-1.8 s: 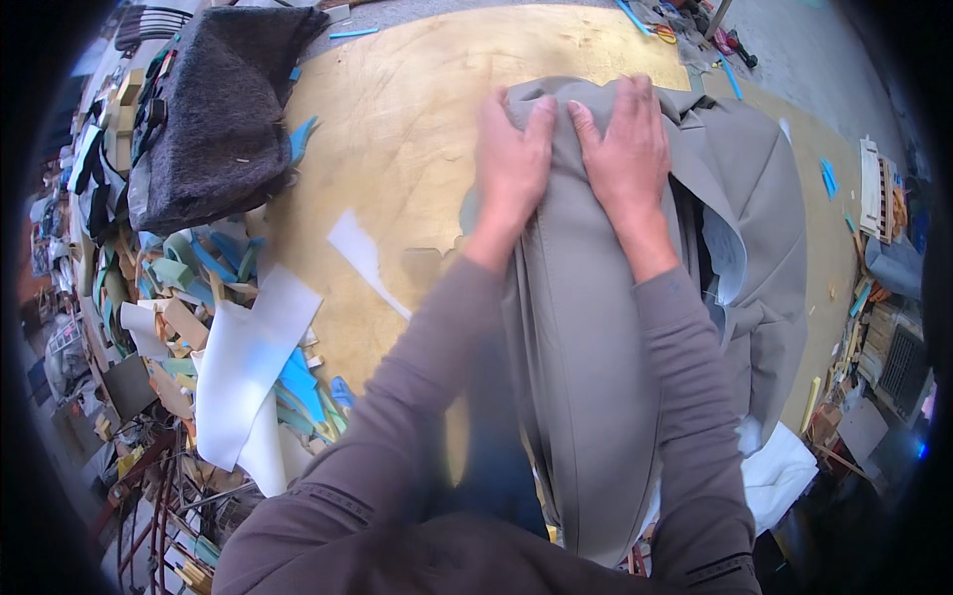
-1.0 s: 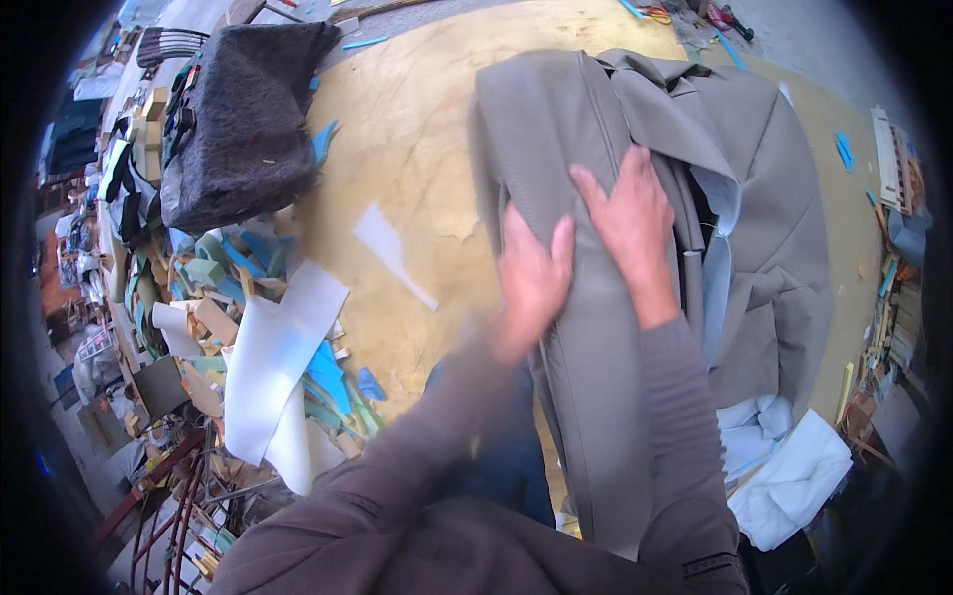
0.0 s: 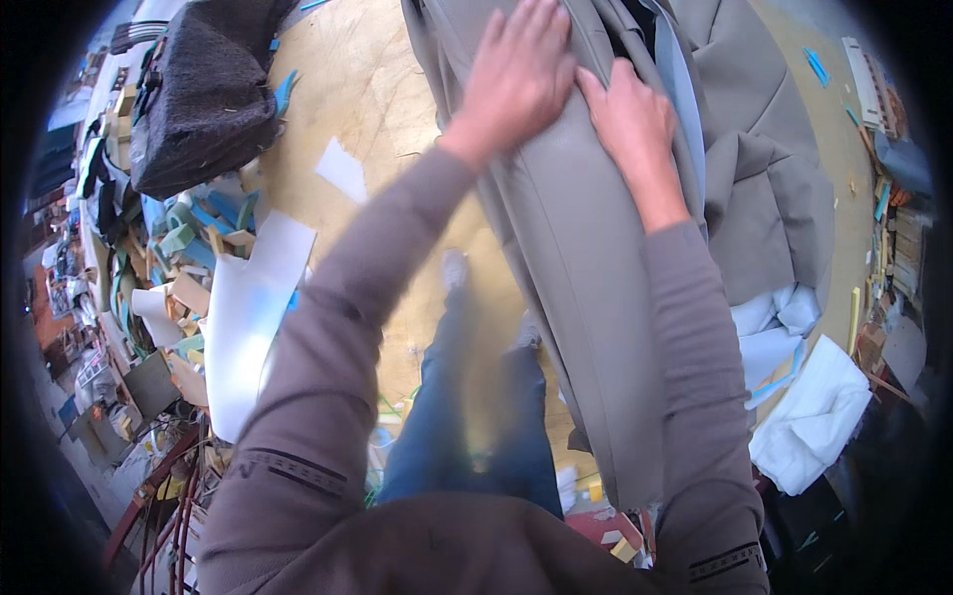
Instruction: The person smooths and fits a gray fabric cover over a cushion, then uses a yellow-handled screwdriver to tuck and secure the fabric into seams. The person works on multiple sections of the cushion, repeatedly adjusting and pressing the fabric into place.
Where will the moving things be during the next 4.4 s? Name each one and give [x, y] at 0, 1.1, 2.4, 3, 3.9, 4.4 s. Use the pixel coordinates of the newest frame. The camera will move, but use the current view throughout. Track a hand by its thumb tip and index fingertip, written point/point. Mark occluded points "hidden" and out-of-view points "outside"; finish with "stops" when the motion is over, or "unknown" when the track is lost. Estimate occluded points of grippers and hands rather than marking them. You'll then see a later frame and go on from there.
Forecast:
gray fabric upholstery cover: [618, 201] [634, 278] [646, 302] [659, 341] [653, 406] [661, 404]
left hand: [562, 64]/[564, 21] [548, 153]/[534, 172] [599, 311]/[581, 323] [597, 299]/[571, 303] [630, 455]/[645, 437] [608, 486]/[626, 471]
right hand: [576, 75]/[617, 84] [619, 153]/[638, 164] [642, 221]/[683, 205] [657, 364]/[688, 353] [653, 432]/[678, 421] [645, 458]/[673, 447]

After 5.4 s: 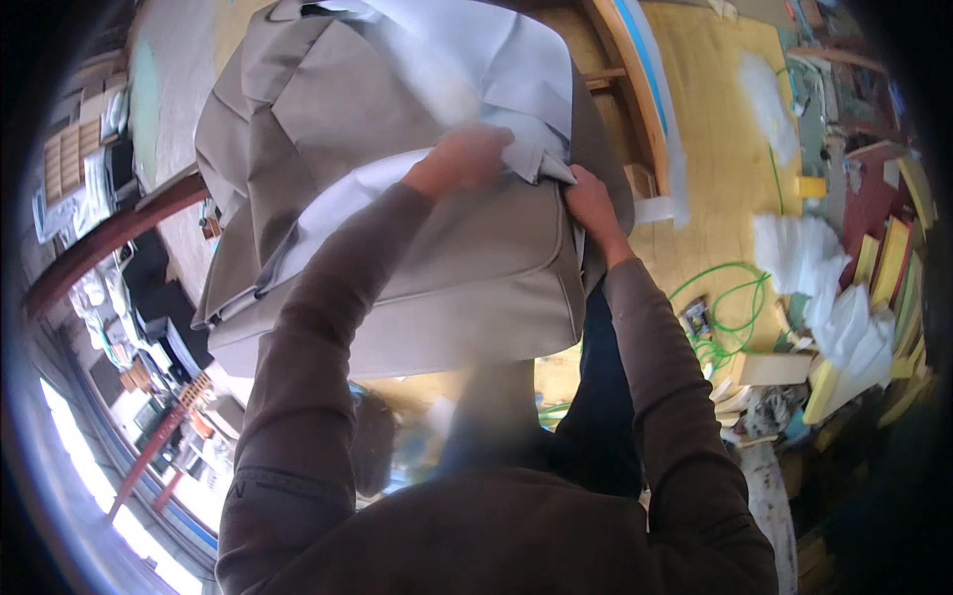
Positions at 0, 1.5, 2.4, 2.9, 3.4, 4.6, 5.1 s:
gray fabric upholstery cover: [402, 164] [403, 166] [422, 173] [456, 192] [466, 195] [486, 225] [466, 221]
left hand: [499, 163]/[507, 143] [532, 172]/[530, 163] [537, 161]/[523, 165] [515, 150]/[505, 143] [550, 246]/[535, 225] [560, 265]/[547, 248] [542, 256]/[548, 254]
right hand: [572, 183]/[567, 173] [551, 195]/[538, 202] [541, 190]/[546, 197] [579, 229]/[570, 226] [517, 272]/[527, 257] [535, 282]/[521, 260] [493, 282]/[488, 270]

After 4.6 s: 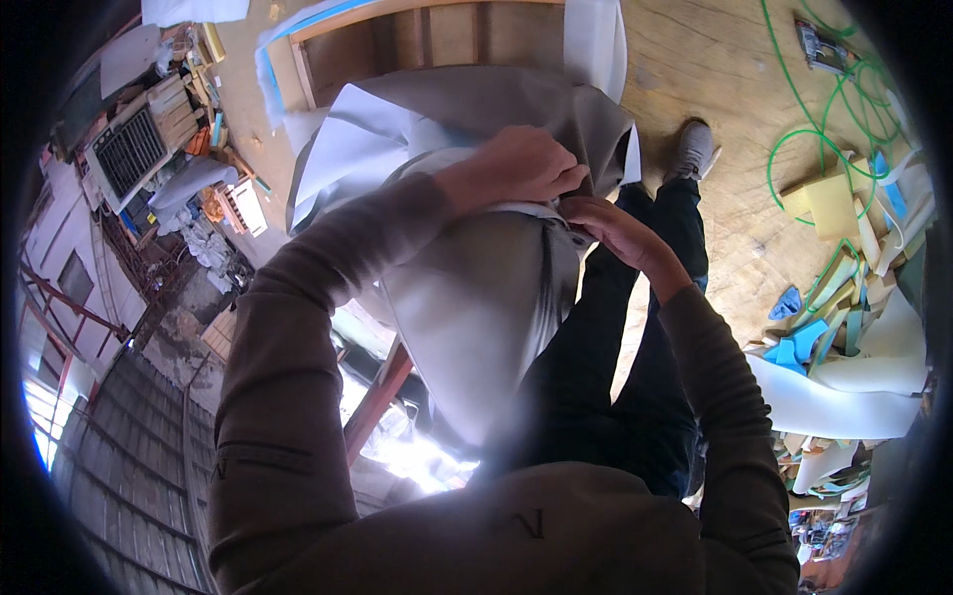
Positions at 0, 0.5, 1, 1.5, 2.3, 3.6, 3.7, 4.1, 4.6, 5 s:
gray fabric upholstery cover: [462, 231] [461, 238] [465, 243] [470, 238] [446, 211] [457, 228] [457, 228] [463, 226] [409, 225] [422, 231]
left hand: [571, 178]/[552, 177] [551, 190]/[567, 178] [561, 186]/[548, 184] [583, 162]/[546, 175] [496, 278]/[489, 247] [510, 133]/[514, 128] [510, 133]/[513, 127] [515, 132]/[523, 124] [455, 264]/[407, 213] [455, 209]/[460, 189]
right hand: [567, 219]/[551, 209] [558, 248]/[541, 244] [550, 228]/[543, 211] [563, 204]/[556, 198] [589, 178]/[584, 171] [541, 143]/[528, 133] [542, 143]/[531, 136] [539, 141]/[536, 139] [555, 130]/[548, 127] [504, 120]/[503, 121]

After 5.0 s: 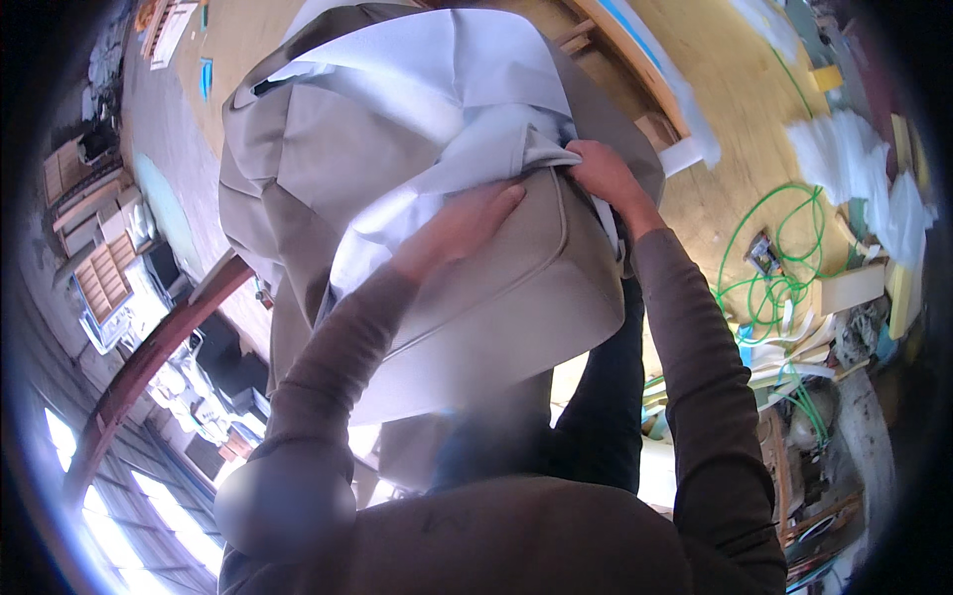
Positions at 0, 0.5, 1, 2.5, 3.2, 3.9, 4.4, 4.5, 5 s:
gray fabric upholstery cover: [424, 193] [419, 189] [435, 200] [432, 193] [458, 219] [462, 192] [408, 224] [394, 239] [359, 283]
left hand: [517, 213]/[513, 192] [515, 178]/[499, 172] [523, 126]/[504, 154] [549, 134]/[521, 151] [541, 129]/[507, 143] [545, 114]/[521, 114] [673, 298]/[656, 285] [674, 318]/[663, 304] [347, 383]/[328, 386]
right hand: [571, 160]/[563, 157] [568, 156]/[561, 150] [571, 166]/[562, 155] [565, 171]/[566, 168] [595, 218]/[596, 211] [600, 216]/[596, 211] [612, 216]/[610, 209] [633, 212]/[631, 203] [688, 174]/[695, 141]

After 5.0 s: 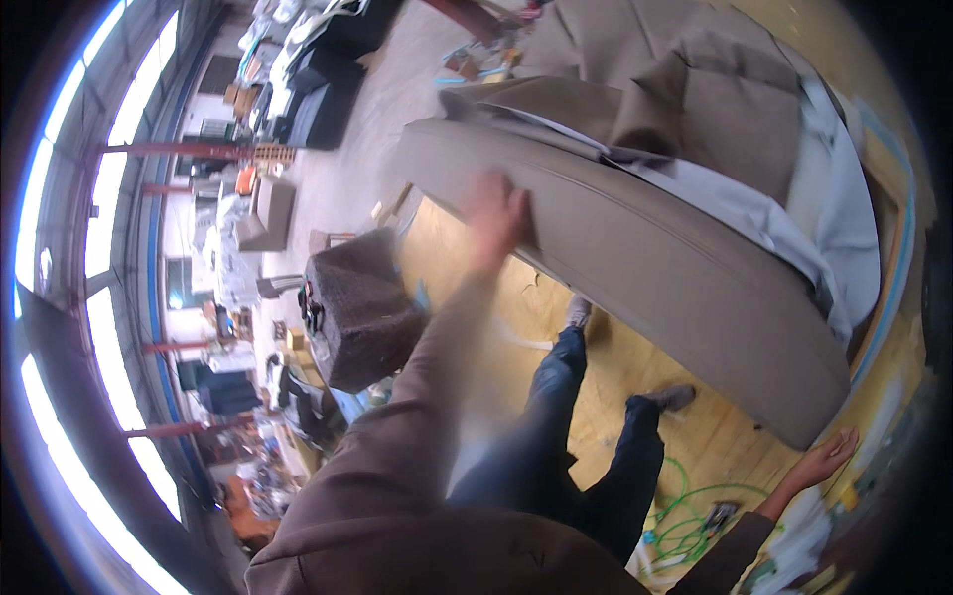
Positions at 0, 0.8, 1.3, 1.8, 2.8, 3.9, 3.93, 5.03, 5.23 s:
gray fabric upholstery cover: [677, 193] [473, 133] [474, 129] [465, 139] [524, 138] [513, 131] [524, 134] [724, 222] [704, 204]
left hand: [529, 197]/[503, 171] [422, 179]/[410, 176] [430, 167]/[430, 166] [423, 152]/[445, 145] [477, 161]/[463, 148] [453, 145]/[430, 138] [451, 145]/[430, 137] [823, 399]/[838, 372] [825, 379]/[827, 367]
right hand: [838, 429]/[847, 423] [494, 143]/[506, 121] [521, 138]/[529, 124] [455, 126]/[465, 112] [484, 150]/[495, 136] [479, 154]/[489, 134] [479, 156]/[490, 135] [818, 395]/[833, 398] [841, 422]/[835, 425]

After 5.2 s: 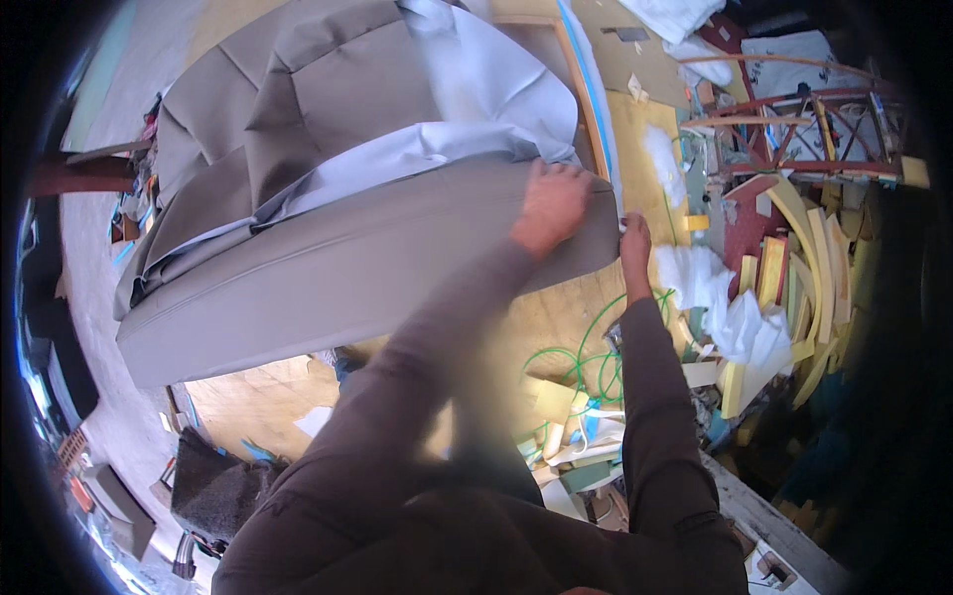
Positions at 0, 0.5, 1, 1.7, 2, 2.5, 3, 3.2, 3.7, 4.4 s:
gray fabric upholstery cover: [365, 178] [289, 214] [176, 258] [177, 243] [192, 236] [202, 247] [190, 238] [218, 228] [204, 236] [196, 250]
left hand: [581, 199]/[574, 190] [386, 224]/[374, 220] [143, 319]/[135, 311] [157, 283]/[156, 278] [161, 281]/[162, 279] [162, 279]/[168, 281] [155, 285]/[142, 255] [160, 269]/[159, 246] [159, 260]/[163, 250] [168, 289]/[164, 280]
right hand: [629, 205]/[627, 209] [617, 161]/[627, 162] [179, 269]/[191, 257] [151, 237]/[168, 240] [217, 202]/[240, 178] [182, 189]/[204, 167] [235, 169]/[240, 215] [228, 166]/[241, 172] [201, 75]/[219, 65] [189, 261]/[186, 242]

